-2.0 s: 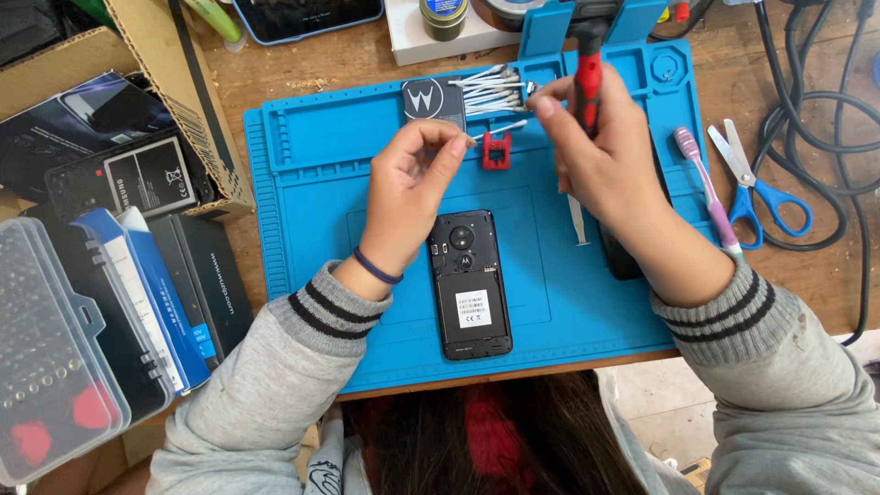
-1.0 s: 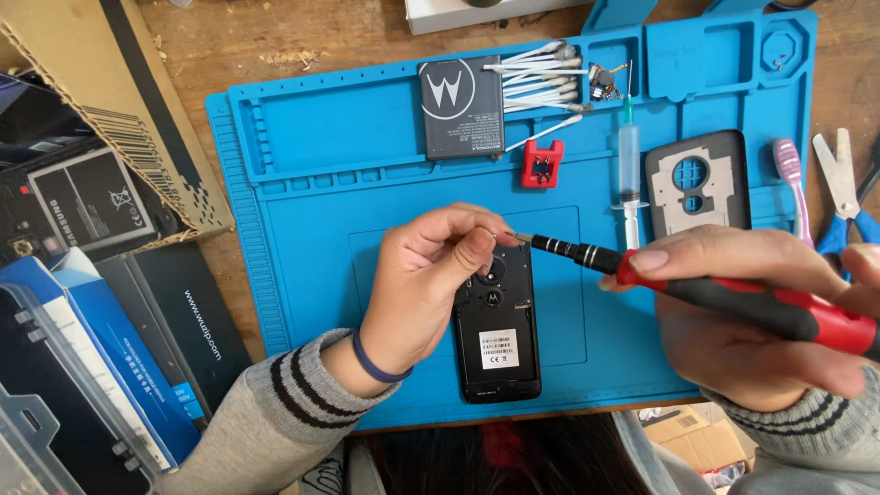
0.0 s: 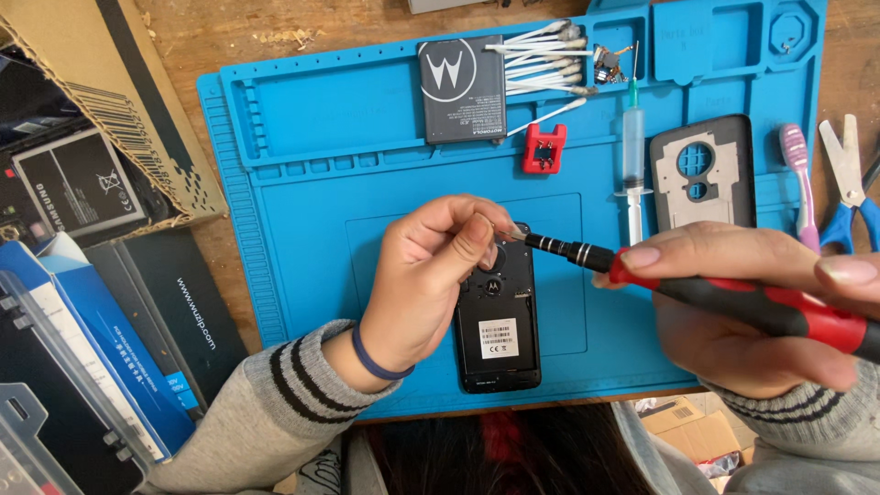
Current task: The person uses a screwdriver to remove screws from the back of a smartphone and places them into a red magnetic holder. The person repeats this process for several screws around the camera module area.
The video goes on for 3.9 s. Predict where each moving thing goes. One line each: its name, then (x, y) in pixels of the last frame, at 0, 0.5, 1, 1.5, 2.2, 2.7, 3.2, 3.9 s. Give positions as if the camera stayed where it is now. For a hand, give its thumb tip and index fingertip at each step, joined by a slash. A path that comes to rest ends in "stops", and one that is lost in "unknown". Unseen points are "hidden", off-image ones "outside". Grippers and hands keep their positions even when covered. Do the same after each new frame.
red and black screwdriver: (722, 296) (713, 296) (685, 299) (713, 278) (716, 266) (719, 253) (717, 242) (657, 239)
tiny screw: (503, 231) (491, 216) (488, 206) (493, 212) (498, 217) (500, 221) (501, 221) (476, 183)
left hand: (487, 221)/(501, 225) (483, 221)/(494, 226) (486, 219)/(506, 216) (486, 218)/(502, 222) (492, 220)/(513, 223) (492, 223)/(516, 217) (452, 189)/(524, 196) (408, 191)/(457, 202)
right hand: (842, 391)/(783, 237) (797, 364)/(635, 250) (677, 317)/(678, 275) (786, 337)/(628, 246) (803, 331)/(656, 246) (804, 311)/(671, 230) (817, 274)/(644, 222) (596, 233)/(663, 203)

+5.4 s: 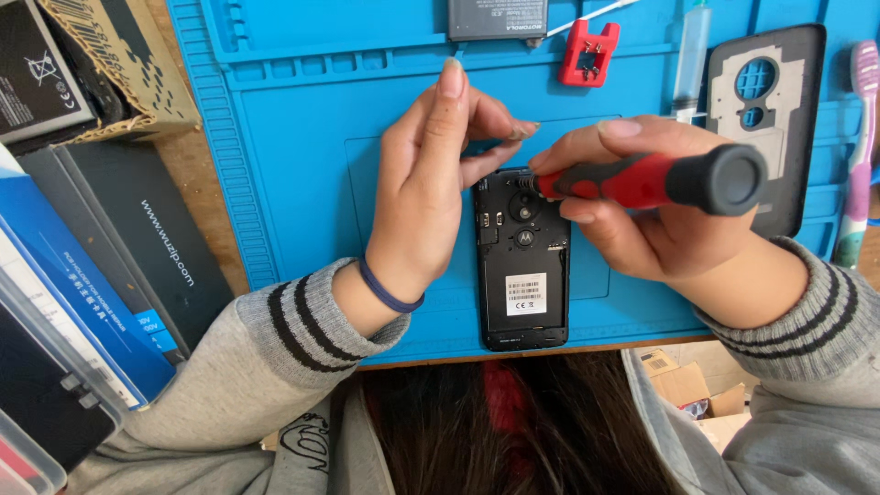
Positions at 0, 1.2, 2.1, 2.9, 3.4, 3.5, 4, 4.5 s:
left hand: (449, 77)/(501, 132) (676, 283)/(700, 254) (642, 321)/(705, 274) (663, 343)/(705, 317) (642, 337)/(707, 312) (609, 340)/(688, 302) (674, 297)/(711, 297) (564, 201)/(708, 231)
right hand: (582, 209)/(614, 134) (597, 237)/(557, 115) (559, 171)/(590, 175) (617, 266)/(598, 128) (605, 257)/(568, 159) (596, 244)/(566, 185) (594, 206)/(598, 190) (551, 157)/(566, 152)

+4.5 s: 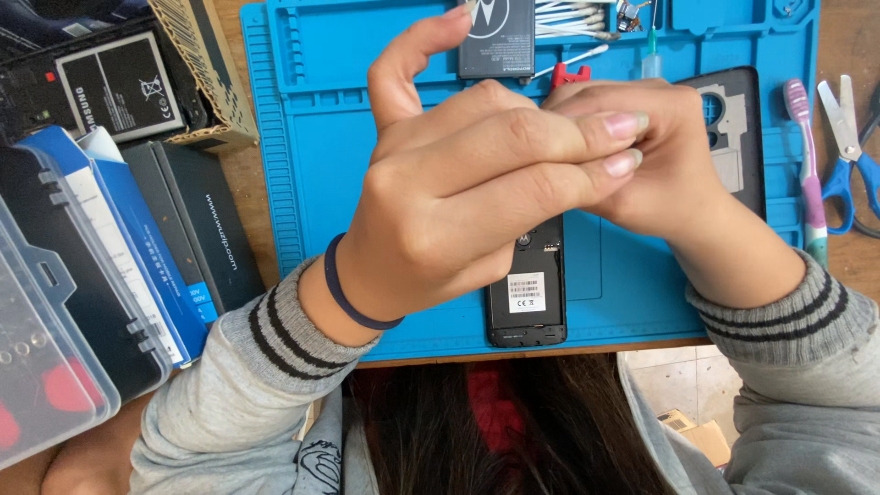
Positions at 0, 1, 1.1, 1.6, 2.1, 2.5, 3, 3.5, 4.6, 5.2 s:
red and black screwdriver: hidden hidden hidden hidden hidden (562, 152) (611, 53) (622, 59) (595, 147) (601, 88)
red magnetic holder: (571, 77) (571, 77) (571, 77) (571, 77) (571, 77) (571, 77) (571, 77) (555, 107) (551, 127) (549, 110)
left hand: (530, 141)/(626, 162) (576, 186)/(635, 172) (598, 195)/(622, 142) (604, 218)/(623, 157) (588, 229)/(634, 150) (571, 231)/(589, 133) (534, 126)/outside (517, 99)/(537, 79) (524, 123)/(534, 116) (510, 102)/(517, 105)
right hand: (533, 155)/(545, 153) (517, 183)/(587, 155) (538, 211)/(531, 134) (569, 183)/(558, 71) (551, 191)/(540, 108) (520, 192)/(533, 162) (587, 133)/(627, 97) (549, 126)/(595, 95) (591, 122)/(594, 147) (563, 120)/(599, 101)

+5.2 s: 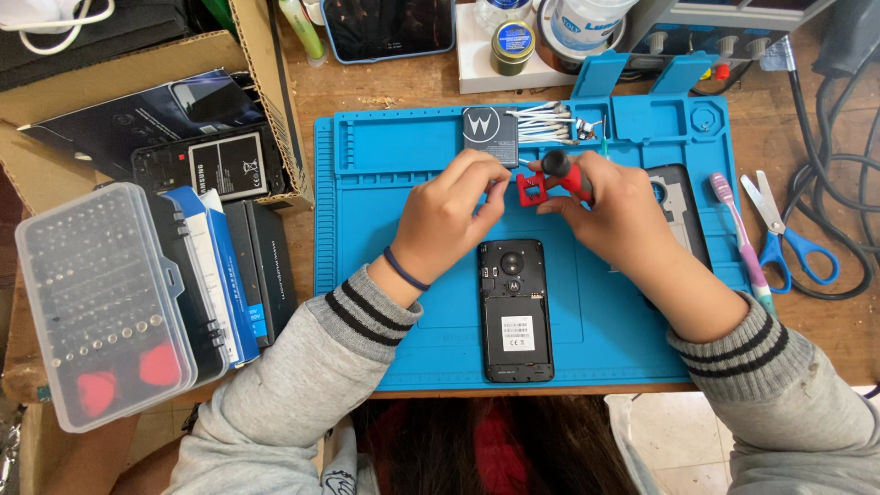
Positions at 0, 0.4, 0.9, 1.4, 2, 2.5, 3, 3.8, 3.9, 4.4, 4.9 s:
red and black screwdriver: (568, 176) (706, 145) (667, 208) (663, 204) (659, 199) (658, 197) (659, 187) (524, 208) (523, 210) (513, 202) (519, 202)
left hand: (499, 181)/(504, 183) (503, 185)/(511, 193) (517, 197)/(521, 202) (519, 203)/(526, 209) (518, 202)/(525, 207) (518, 200)/(523, 205) (512, 203)/(511, 191) (484, 172)/(492, 176) (486, 171)/(493, 178) (468, 167)/(484, 156) (512, 204)/(529, 186)
right hand: (543, 198)/(567, 184) (688, 156)/(666, 147) (647, 209)/(688, 184) (663, 206)/(681, 192) (651, 200)/(675, 194) (646, 199)/(671, 189) (655, 190)/(675, 169) (511, 255)/(503, 174) (504, 256)/(499, 172) (487, 241)/(499, 183) (514, 215)/(491, 193)

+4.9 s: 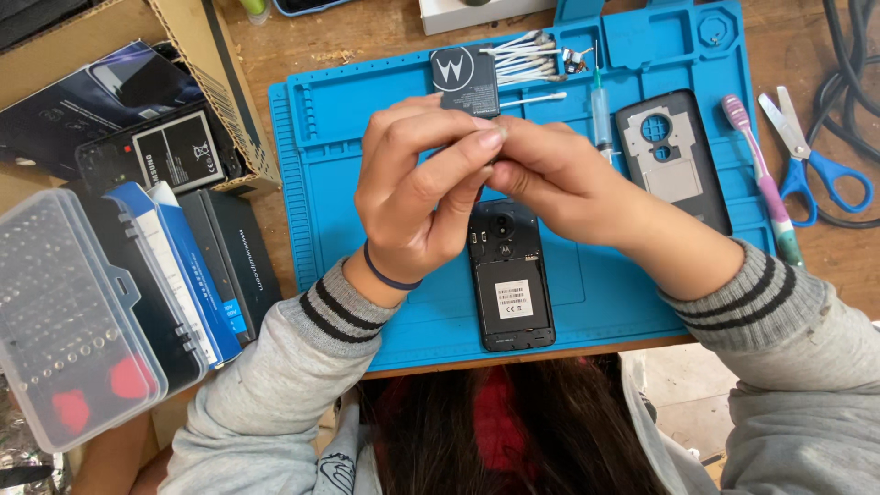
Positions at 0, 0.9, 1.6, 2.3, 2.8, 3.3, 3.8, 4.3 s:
red and black screwdriver: (497, 158) (506, 159) (479, 157) (480, 167) (484, 167) (492, 171) (498, 188) (503, 204)
left hand: (479, 166)/(496, 141) (487, 179)/(507, 157) (471, 160)/(479, 156) (463, 166)/(475, 160) (469, 168)/(481, 161) (477, 165)/(489, 157) (499, 195)/(523, 191) (512, 209)/(540, 213)
right hand: (491, 174)/(464, 151) (466, 205)/(518, 167) (475, 175)/(465, 132) (475, 188)/(459, 158) (480, 173)/(464, 157) (475, 195)/(468, 125) (478, 202)/(483, 189) (477, 200)/(509, 184)

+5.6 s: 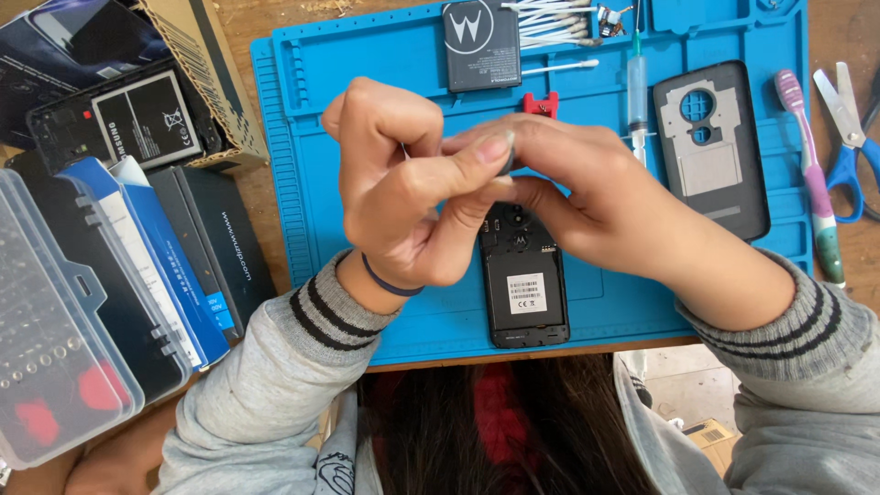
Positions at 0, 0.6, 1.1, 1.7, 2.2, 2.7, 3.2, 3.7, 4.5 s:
red and black screwdriver: (505, 158) (540, 153) (564, 63) (550, 78) (544, 89) (542, 93) (542, 96) (545, 98) (561, 105)
red magnetic holder: (540, 106) (540, 106) (540, 106) (529, 108) (520, 114) (517, 117) (517, 120) (515, 121) (505, 116)
left hand: (490, 166)/(500, 150) (507, 164)/(540, 131) (482, 99)/(437, 31) (509, 107)/(516, 86) (509, 106)/(501, 93) (502, 105)/(496, 96) (494, 106)/(492, 95) (494, 107)/(496, 92) (486, 87)/(500, 91)
right hand: (493, 184)/(464, 159) (485, 169)/(518, 153) (561, 156)/(570, 55) (549, 132)/(556, 68) (530, 130)/(547, 76) (525, 131)/(541, 78) (528, 128)/(538, 80) (525, 127)/(543, 86) (532, 114)/(567, 90)

